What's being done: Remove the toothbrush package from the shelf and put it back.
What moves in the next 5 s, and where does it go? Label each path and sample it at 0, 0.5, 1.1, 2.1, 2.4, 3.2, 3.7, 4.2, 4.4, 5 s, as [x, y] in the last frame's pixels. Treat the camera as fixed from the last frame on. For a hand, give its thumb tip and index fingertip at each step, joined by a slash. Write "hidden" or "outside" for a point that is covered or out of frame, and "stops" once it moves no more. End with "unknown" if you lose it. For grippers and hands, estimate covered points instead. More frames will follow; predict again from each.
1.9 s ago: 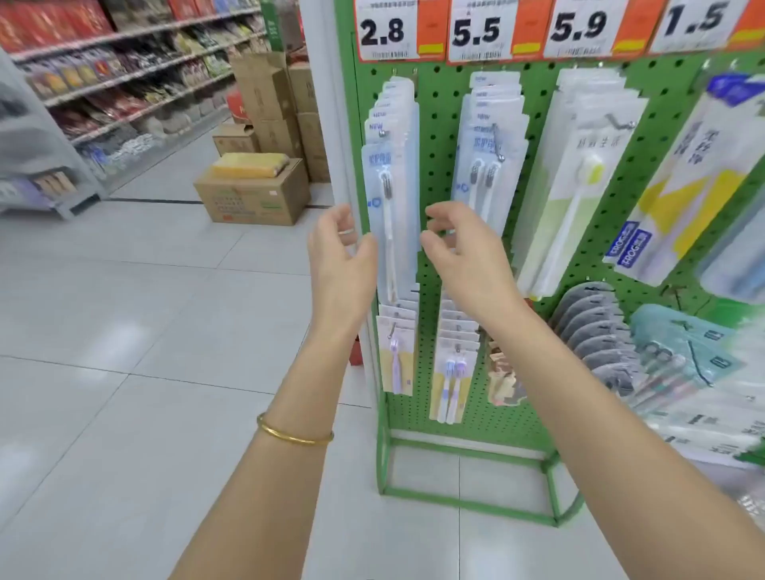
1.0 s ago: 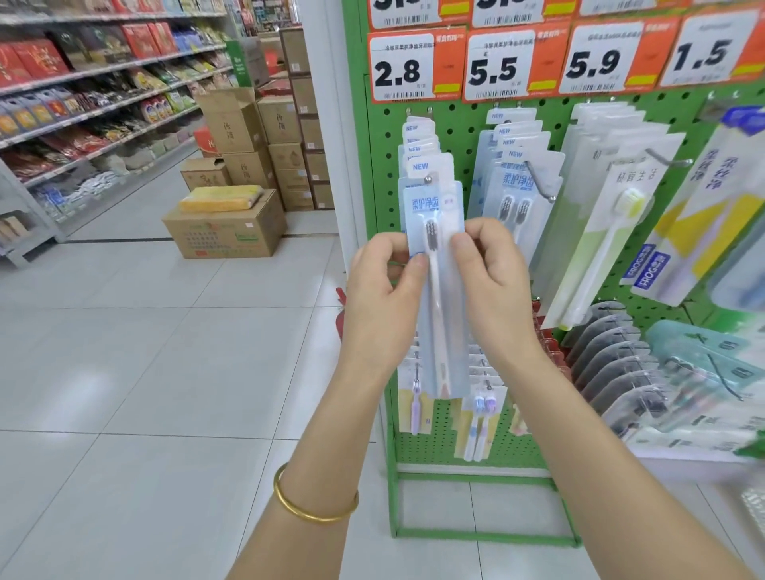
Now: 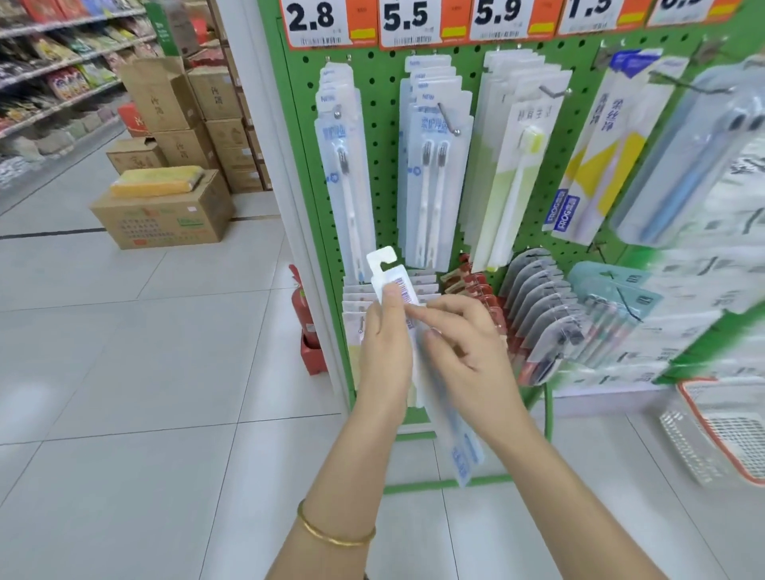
light blue single toothbrush package: [428, 365] [413, 370] [474, 346] [477, 340] [472, 339] [433, 354] [421, 341] [391, 269] [364, 237] [352, 224]
left hand: [396, 270]/[413, 286] [390, 266]/[412, 289] [492, 417]/[458, 350] [494, 434]/[468, 350] [470, 435]/[480, 376] [437, 313]/[429, 319] [421, 289]/[402, 262] [394, 239]/[386, 210] [364, 193]/[354, 167] [352, 194]/[354, 169]
right hand: [425, 329]/[403, 306] [413, 347]/[428, 376] [484, 317]/[471, 335] [486, 311]/[474, 328] [482, 320]/[470, 335] [444, 335]/[443, 348] [425, 330]/[428, 343] [395, 273]/[397, 298] [366, 227]/[375, 257] [357, 224]/[364, 252]

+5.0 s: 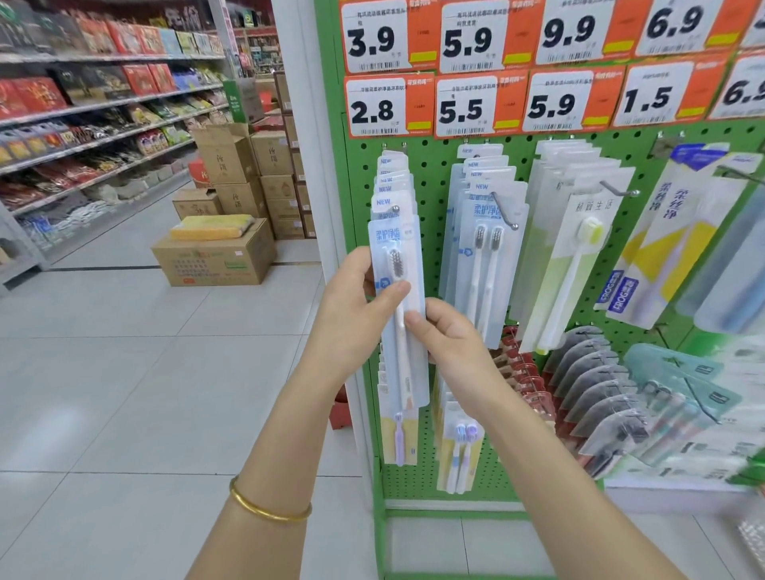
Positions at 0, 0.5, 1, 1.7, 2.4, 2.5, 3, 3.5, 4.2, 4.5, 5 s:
light blue single toothbrush package: [400, 305] [393, 284] [390, 286] [399, 291] stops
light blue single toothbrush package: hidden hidden [426, 269] [477, 372] [528, 484] [529, 487] [566, 463] [541, 476] [509, 480] [494, 480] [479, 415]
left hand: [403, 277]/[407, 255] [395, 268]/[395, 257] [389, 267]/[389, 260] [398, 334]/[390, 326] [539, 426]/[528, 410] [543, 446]/[528, 415] outside/[538, 460] [522, 554]/[530, 510] [510, 413]/[511, 418] [488, 373]/[491, 378] [443, 331]/[460, 334]
right hand: [404, 304]/[408, 330] [417, 248]/[411, 240] [435, 244]/[430, 245] [493, 340]/[489, 341] [545, 443]/[543, 476] [546, 444]/[542, 476] [582, 444]/[577, 466] [553, 456]/[554, 449] [518, 450]/[515, 447] [509, 461]/[501, 453] [455, 426]/[459, 399]

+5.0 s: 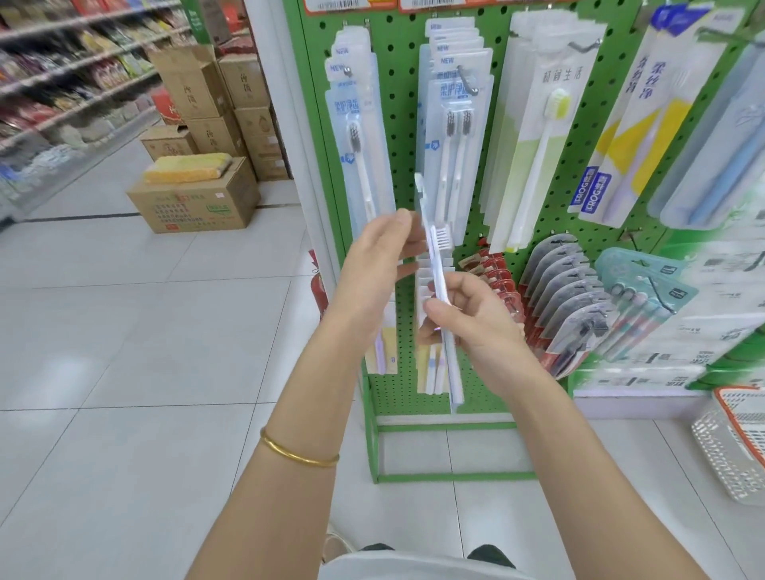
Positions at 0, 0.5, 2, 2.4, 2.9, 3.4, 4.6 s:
light blue single toothbrush package: [441, 297] [381, 202] [359, 179] [359, 181] [358, 181] [366, 183] [354, 173]
light blue single toothbrush package: hidden hidden hidden hidden [387, 157] [400, 176] [484, 377]
left hand: [404, 213]/[423, 221] [368, 128]/[365, 129] [346, 133]/[332, 116] [348, 135]/[333, 115] [346, 135]/[334, 116] [349, 152]/[327, 129] [490, 326]/[480, 318]
right hand: [416, 304]/[424, 287] [344, 204]/[392, 203] [372, 126]/[378, 110] [375, 126]/[376, 117] [386, 108]/[386, 111] [409, 148]/[410, 152] [503, 338]/[513, 361]

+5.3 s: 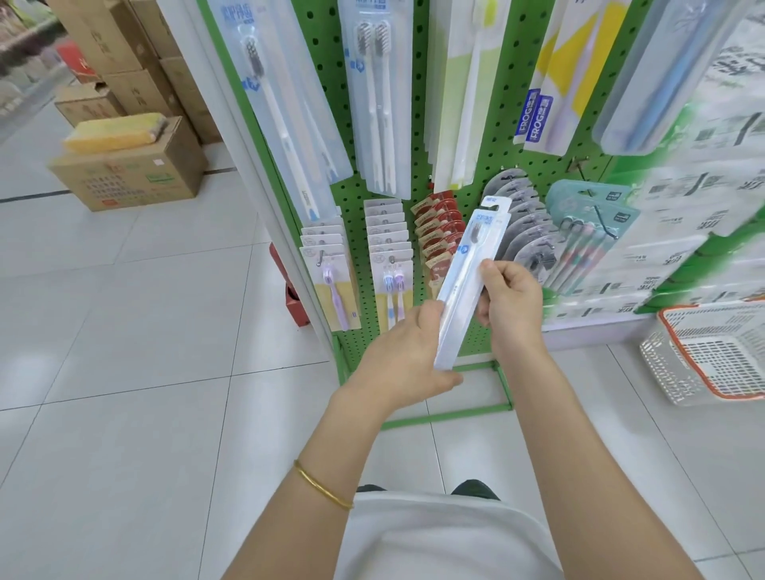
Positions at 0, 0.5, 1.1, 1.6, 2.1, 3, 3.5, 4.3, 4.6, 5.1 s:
light blue single toothbrush package: [470, 285] [449, 291] [402, 285] [339, 197] [281, 124] [272, 98] [267, 99] [274, 103] stops
light blue single toothbrush package: hidden hidden hidden hidden hidden hidden [301, 74] [364, 164] [405, 239] [445, 291]
left hand: [459, 372]/[443, 305] [443, 333]/[449, 322] [391, 183]/[405, 190] [274, 86]/[302, 86] [253, 46]/[251, 37] [250, 59]/[239, 40] [246, 55]/[224, 30] [238, 88]/[192, 50] [388, 193]/[374, 170] [434, 223]/[430, 238]
right hand: [487, 262]/[483, 278] [464, 272]/[464, 268] [409, 273]/[413, 268] [304, 212]/[328, 178] [238, 117]/[302, 109] [283, 2]/outside outside [366, 106]/[368, 114] [412, 186]/[411, 180] [456, 257]/[463, 290]

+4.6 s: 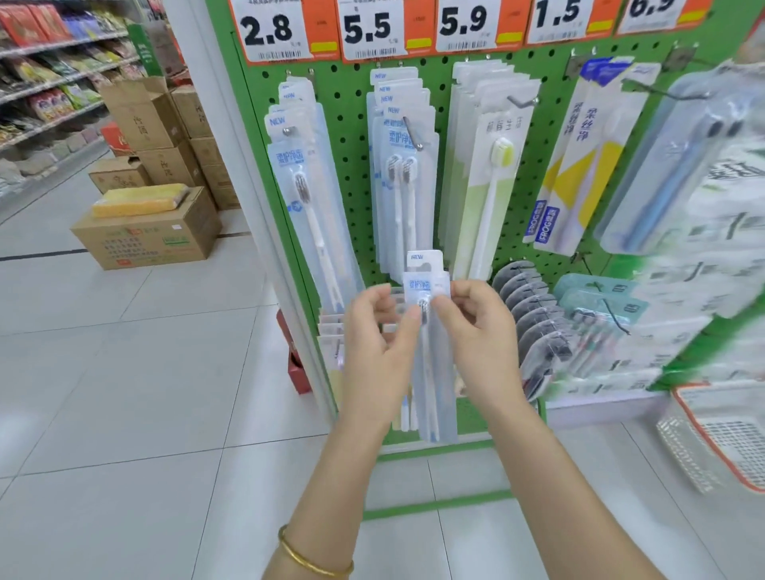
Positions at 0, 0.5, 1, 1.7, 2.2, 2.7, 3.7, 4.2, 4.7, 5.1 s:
light blue single toothbrush package: [430, 349] [466, 397] [477, 407] [518, 387] [501, 382] [451, 401] [330, 246] [314, 238] [309, 223] [304, 214]
left hand: [415, 305]/[402, 284] [456, 328]/[453, 344] [480, 366]/[476, 357] [532, 497]/[501, 395] [480, 446]/[485, 420] [444, 309]/[449, 318] [315, 180]/[305, 169] [312, 193]/[298, 180] [301, 188]/[290, 172] [301, 187]/[277, 169]
right hand: [436, 296]/[436, 292] [478, 362]/[487, 397] [489, 373]/[482, 384] [531, 365]/[526, 376] [507, 381]/[522, 371] [456, 398]/[458, 388] [301, 271]/[351, 254] [285, 265]/[339, 258] [342, 179]/[341, 151] [335, 141]/[323, 125]

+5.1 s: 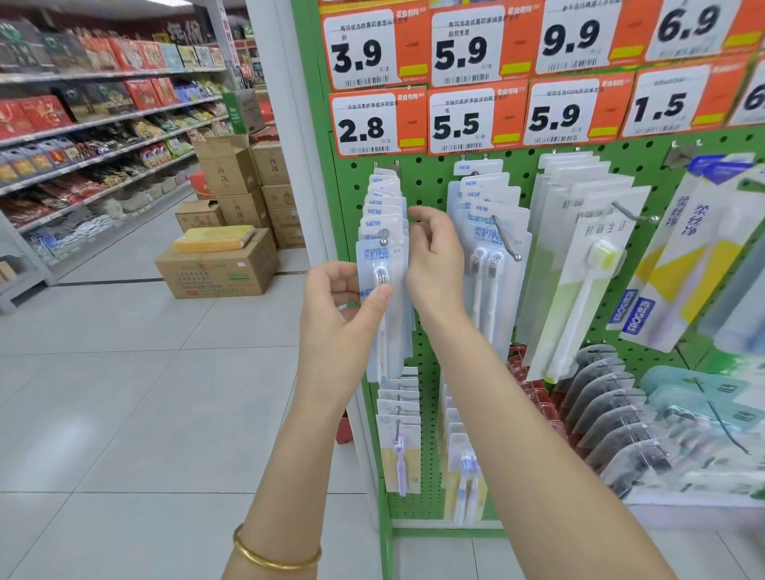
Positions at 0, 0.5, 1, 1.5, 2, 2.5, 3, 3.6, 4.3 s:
light blue single toothbrush package: hidden [410, 253] [422, 287] [484, 420] [549, 514] [554, 517] [609, 490] [588, 492] [516, 504]
left hand: [386, 281]/[366, 266] [382, 284]/[369, 273] [382, 286]/[369, 269] [385, 341]/[362, 324] [535, 426]/[541, 434] [569, 472]/[542, 412] outside/[575, 494] [573, 552]/[569, 532] [506, 381]/[525, 388]
right hand: [417, 228]/[405, 212] [415, 223]/[412, 226] [429, 259]/[431, 256] [491, 368]/[493, 367] [558, 456]/[556, 458] [567, 476]/[565, 495] [624, 469]/[622, 489] [604, 477]/[602, 460] [525, 494]/[520, 473]

